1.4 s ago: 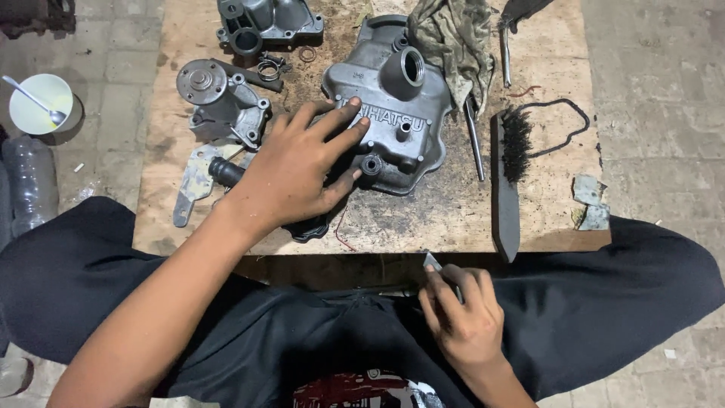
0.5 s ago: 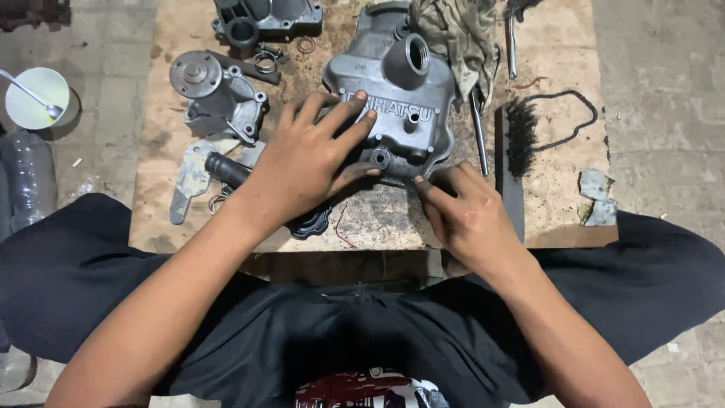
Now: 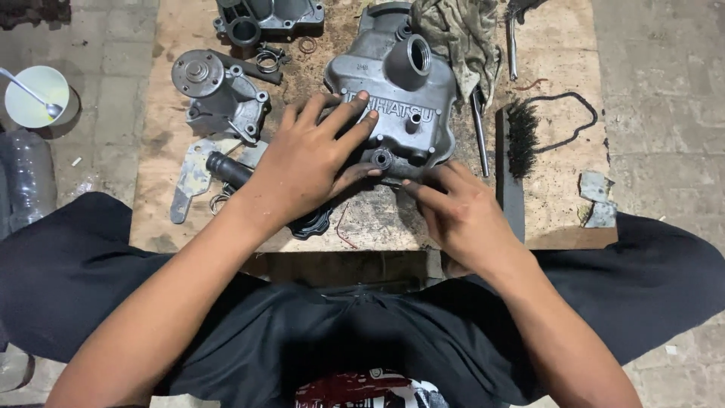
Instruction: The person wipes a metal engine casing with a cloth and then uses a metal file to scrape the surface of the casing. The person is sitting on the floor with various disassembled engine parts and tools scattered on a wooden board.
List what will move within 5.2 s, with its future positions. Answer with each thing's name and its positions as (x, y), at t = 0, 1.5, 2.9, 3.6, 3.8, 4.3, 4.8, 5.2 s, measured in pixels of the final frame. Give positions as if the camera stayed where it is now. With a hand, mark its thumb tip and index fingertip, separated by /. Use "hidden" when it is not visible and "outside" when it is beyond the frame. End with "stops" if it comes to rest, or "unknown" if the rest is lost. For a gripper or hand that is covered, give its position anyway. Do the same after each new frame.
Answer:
left hand: (378, 168)/(371, 114) (379, 169)/(373, 115) (374, 170)/(370, 116) (356, 167)/(372, 115) (353, 168)/(372, 114) stops
right hand: (425, 204)/(407, 186) (438, 209)/(416, 191) (415, 205)/(399, 186) (399, 200)/(387, 182) (401, 199)/(387, 179) (407, 199)/(394, 185) (414, 203)/(405, 189) (396, 207)/(387, 181)

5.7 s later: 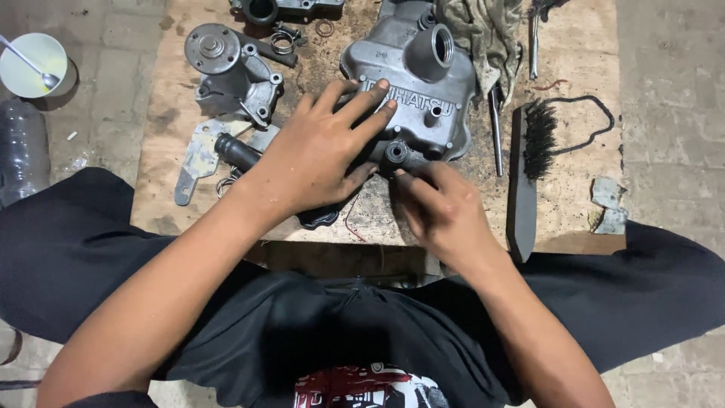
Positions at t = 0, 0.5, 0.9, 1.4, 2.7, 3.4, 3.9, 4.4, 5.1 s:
small folded piece of grey sandpaper: (415, 181) (417, 182) (403, 179) (415, 183) (425, 172) (418, 158) (419, 154) (415, 155) (422, 162)
left hand: (364, 163)/(387, 102) (358, 168)/(390, 101) (357, 169)/(389, 102) (359, 170)/(389, 103) (362, 167)/(392, 101) (366, 166)/(393, 100) (367, 166)/(393, 102) (375, 166)/(391, 102) (386, 161)/(387, 146)
right hand: (404, 194)/(401, 171) (428, 208)/(422, 181) (418, 204)/(408, 183) (425, 197)/(423, 187) (437, 178)/(439, 168) (423, 164)/(418, 161) (430, 164)/(427, 151) (426, 165)/(427, 156) (434, 174)/(435, 158)

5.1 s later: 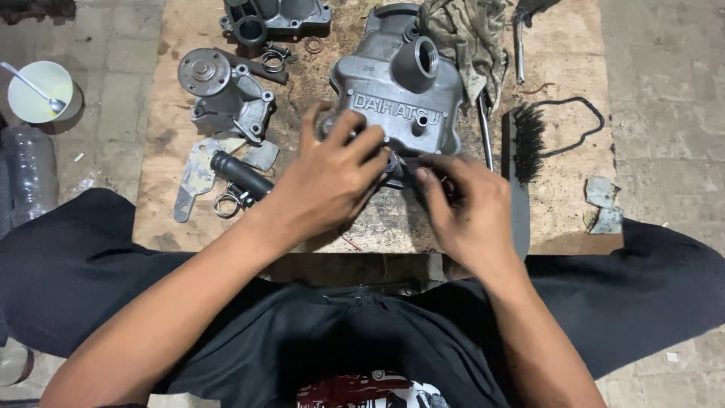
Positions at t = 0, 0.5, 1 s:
small folded piece of grey sandpaper: (411, 167) (436, 161) (441, 158)
right hand: (423, 178)/(424, 162) (454, 169)/(447, 159) (467, 167)/(456, 159)

